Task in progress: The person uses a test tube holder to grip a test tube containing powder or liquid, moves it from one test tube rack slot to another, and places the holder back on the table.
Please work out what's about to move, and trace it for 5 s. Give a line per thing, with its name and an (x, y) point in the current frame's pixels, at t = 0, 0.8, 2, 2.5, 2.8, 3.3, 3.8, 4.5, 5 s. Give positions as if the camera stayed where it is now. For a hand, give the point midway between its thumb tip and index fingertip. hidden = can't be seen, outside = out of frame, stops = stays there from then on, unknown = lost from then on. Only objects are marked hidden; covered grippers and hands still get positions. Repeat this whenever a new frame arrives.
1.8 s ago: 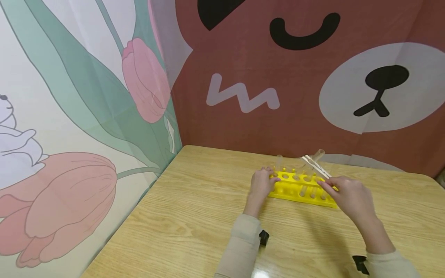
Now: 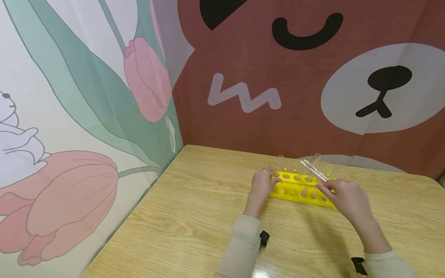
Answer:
wooden test tube holder: (318, 173) (315, 175) (312, 177) (310, 178) (309, 178) stops
clear test tube: (308, 168) (305, 170) (302, 174) (301, 175) (300, 175) stops
right hand: (322, 191) (320, 192) (317, 195) stops

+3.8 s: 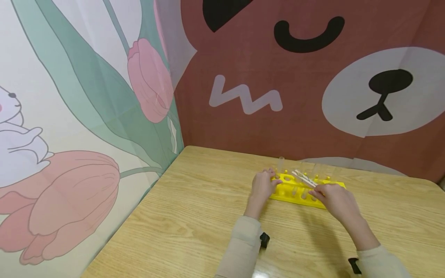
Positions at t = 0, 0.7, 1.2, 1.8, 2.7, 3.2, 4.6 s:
wooden test tube holder: (308, 181) (308, 182) (308, 181) (309, 179) (310, 177) (311, 174) (313, 171)
right hand: (316, 199) (316, 198) (316, 197) (316, 195) (317, 194) (318, 193) (319, 187)

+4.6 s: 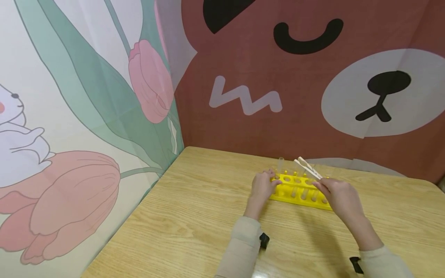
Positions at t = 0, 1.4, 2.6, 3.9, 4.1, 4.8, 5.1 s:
wooden test tube holder: (312, 171) (313, 171) (304, 176) (300, 179) stops
right hand: (318, 187) (313, 187) (308, 195) (305, 197) stops

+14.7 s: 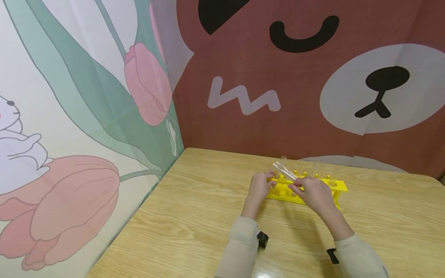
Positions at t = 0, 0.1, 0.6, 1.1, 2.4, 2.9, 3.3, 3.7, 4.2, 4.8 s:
wooden test tube holder: (289, 174) (289, 174) (290, 172) (291, 171) (294, 167) (296, 167) (297, 166) (298, 165) (302, 164) (305, 164)
clear test tube: (280, 172) (279, 172) (280, 170) (281, 169) (284, 164) (285, 164) (285, 162) (287, 161) (290, 160) (294, 159)
right hand: (294, 191) (294, 190) (295, 190) (296, 188) (298, 183) (300, 183) (301, 183) (301, 183) (305, 181) (308, 180)

